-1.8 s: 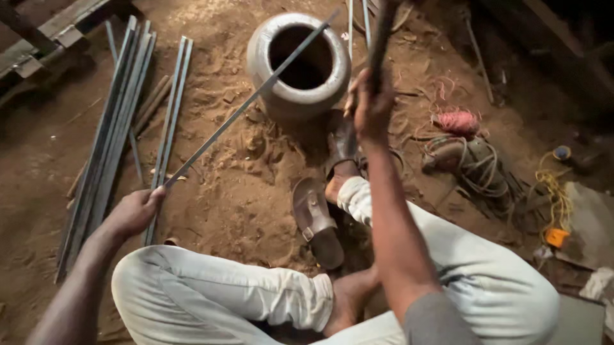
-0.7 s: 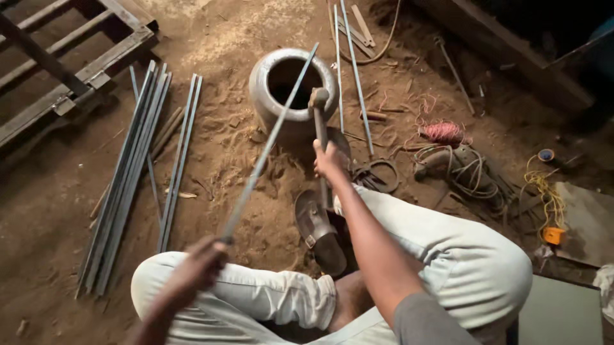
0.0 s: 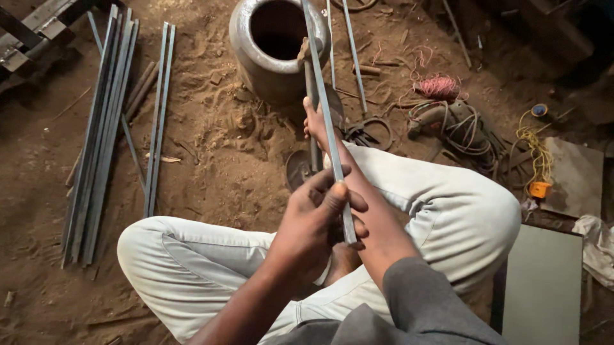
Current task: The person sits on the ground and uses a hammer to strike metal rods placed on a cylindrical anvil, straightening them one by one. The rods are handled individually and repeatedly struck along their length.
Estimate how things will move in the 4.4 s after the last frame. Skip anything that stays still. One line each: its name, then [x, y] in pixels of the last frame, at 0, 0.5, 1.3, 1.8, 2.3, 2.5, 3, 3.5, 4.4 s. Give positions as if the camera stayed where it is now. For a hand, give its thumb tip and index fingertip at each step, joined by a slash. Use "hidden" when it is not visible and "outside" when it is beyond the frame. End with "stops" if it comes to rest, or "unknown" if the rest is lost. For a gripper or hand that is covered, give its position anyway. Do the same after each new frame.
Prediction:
square steel rod: [325, 110] [314, 115] [308, 85] [311, 78] [309, 75] [309, 76] [308, 74] [271, 77] [282, 55]
metal-handled hammer: [312, 98] [312, 94] [308, 94] [307, 94] [306, 95] [306, 95] [307, 93] [308, 99] [386, 58]
left hand: [340, 185]/[352, 171] [323, 183]/[338, 168] [320, 130]/[334, 129] [320, 117]/[337, 121] [321, 118]/[339, 112] [320, 119]/[340, 113] [318, 119]/[337, 113] [266, 159]/[269, 164] [307, 167]/[302, 164]
right hand: [306, 99]/[314, 98] [305, 96]/[308, 106] [308, 109]/[308, 115] [332, 113]/[318, 103] [337, 113]/[318, 100] [338, 115]/[320, 102] [334, 116]/[316, 107] [303, 100]/[303, 109] [395, 53]/[382, 62]

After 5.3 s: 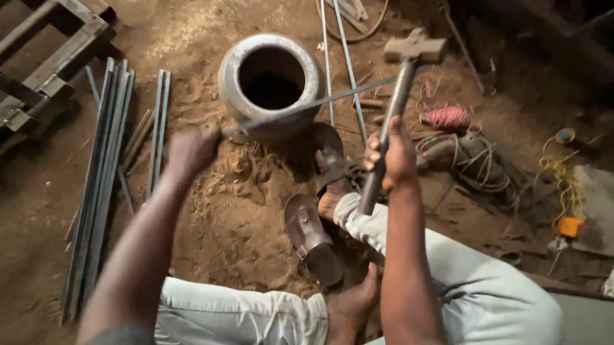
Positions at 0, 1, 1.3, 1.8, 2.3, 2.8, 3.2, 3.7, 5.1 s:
square steel rod: [321, 102] [277, 219] [286, 255] [277, 160] [274, 127] [265, 126] [262, 121] [261, 127] [244, 213]
metal-handled hammer: [394, 113] [321, 149] [318, 148] [320, 157] [320, 158] [316, 142] [282, 61] [324, 138] [306, 169]
left hand: [220, 130]/[212, 139] [289, 284]/[305, 278] [296, 305]/[323, 291] [290, 251]/[303, 248] [289, 235]/[290, 239] [271, 233]/[281, 245] [272, 238]/[281, 252] [280, 239]/[279, 243] [239, 273]/[247, 258]
right hand: [399, 120]/[380, 124] [313, 150]/[314, 158] [309, 153]/[312, 160] [311, 153]/[314, 159] [315, 156]/[314, 163] [316, 134]/[309, 144] [271, 71]/[280, 68] [320, 140]/[328, 148] [290, 157]/[296, 158]

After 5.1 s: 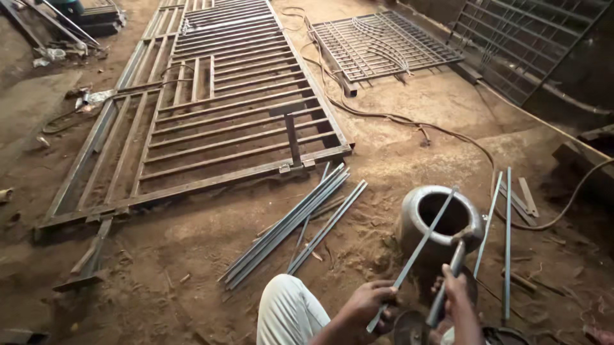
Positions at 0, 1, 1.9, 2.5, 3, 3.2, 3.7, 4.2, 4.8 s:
square steel rod: [417, 251] [455, 257] [466, 261] [463, 261] [461, 260] [459, 262] [458, 259] [451, 257] [448, 251]
metal-handled hammer: [451, 273] [461, 263] [464, 262] [462, 262] stops
left hand: [394, 285]/[401, 281] [443, 296]/[451, 299] [452, 299]/[467, 297] [461, 307]/[469, 306] [455, 311]/[456, 299] [453, 310]/[455, 299] [442, 305]/[448, 304] [428, 310]/[440, 313] [432, 319]/[425, 311]
right hand: [443, 256]/[446, 262] [450, 271]/[456, 267] [454, 272]/[460, 267] [451, 273]/[462, 268] [449, 273]/[460, 267] [450, 274]/[459, 269] [449, 273]/[458, 268] [450, 273]/[460, 267] [448, 273]/[455, 270]

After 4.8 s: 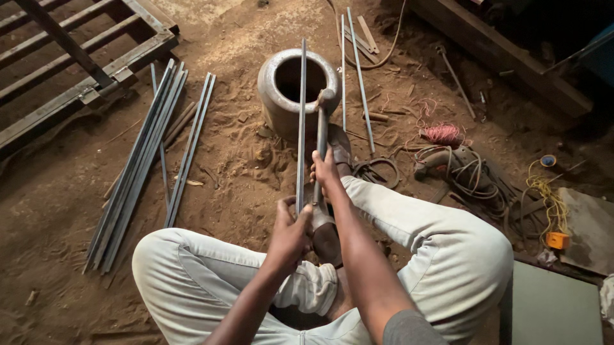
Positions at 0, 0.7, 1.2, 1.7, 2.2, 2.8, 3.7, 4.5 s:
square steel rod: [301, 136] [297, 122] [296, 125] [294, 128] [294, 131] [287, 151] [270, 141] [274, 152]
metal-handled hammer: [321, 139] [323, 145] [328, 127] [314, 98] [328, 142] [319, 143] [300, 137] [303, 134]
left hand: [306, 208]/[300, 202] [288, 201]/[288, 210] [283, 211]/[289, 225] [285, 226]/[293, 239] [290, 219]/[293, 226] [284, 219]/[290, 215] [262, 212]/[272, 213] [262, 206]/[269, 209]
right hand: [314, 152]/[320, 146] [317, 152]/[321, 149] [335, 130]/[322, 131] [311, 107]/[312, 112] [323, 146]/[322, 153] [308, 156]/[314, 150] [318, 146]/[302, 149] [310, 127]/[302, 133]

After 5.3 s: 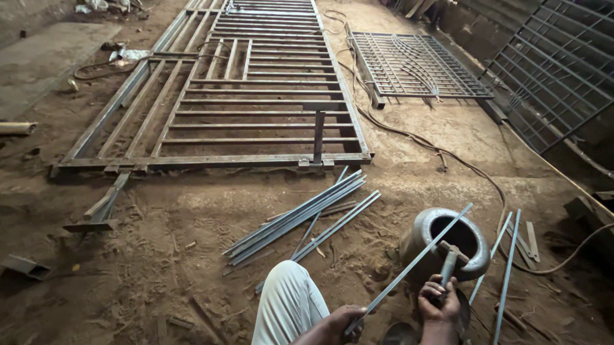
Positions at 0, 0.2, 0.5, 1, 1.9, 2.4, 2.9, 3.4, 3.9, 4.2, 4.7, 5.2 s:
square steel rod: [413, 265] [412, 264] [413, 264] [412, 265] [399, 274] hidden hidden hidden [431, 306] [416, 289] [384, 255] [381, 258]
metal-handled hammer: [447, 270] [447, 271] [446, 269] [444, 269] [418, 281] [430, 289] [444, 298] [460, 308] [452, 323] [456, 306] [452, 310] [507, 292]
left hand: [367, 309]/[367, 317] [366, 309]/[364, 316] [365, 309]/[363, 317] [369, 310]/[379, 312] [318, 321]/[330, 328] [341, 298]/[345, 307] [362, 341]/outside outside outside [348, 343]/outside [308, 269]/[303, 268] [304, 273]/[299, 270]
right hand: [454, 270]/[442, 269] [455, 270]/[442, 269] [452, 272]/[439, 269] [450, 271]/[439, 270] [413, 293]/[411, 289] outside outside outside [447, 337]/[453, 329] [452, 323]/[458, 315] [447, 328]/[437, 318] [477, 306]/[483, 302]

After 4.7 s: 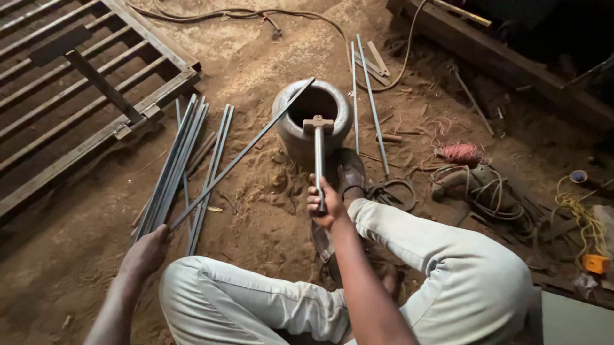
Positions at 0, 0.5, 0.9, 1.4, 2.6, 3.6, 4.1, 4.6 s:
square steel rod: [238, 158] [242, 162] [241, 154] [260, 145] [276, 137] stops
metal-handled hammer: [319, 161] [338, 116] [317, 107] [326, 86] [322, 157] [317, 165] [315, 157] [315, 153]
left hand: [169, 233]/[165, 234] [174, 236]/[168, 237] [173, 232]/[169, 233] [196, 214]/[192, 214] [238, 217]/[232, 221] [249, 214]/[245, 209] [247, 213]/[242, 211] [244, 210]/[240, 212]
right hand: [322, 178]/[312, 177] [323, 147]/[327, 139] [317, 133]/[323, 132] [318, 127]/[322, 133] [318, 171]/[313, 176] [309, 182]/[314, 186] [303, 170]/[309, 175] [300, 165]/[310, 165]

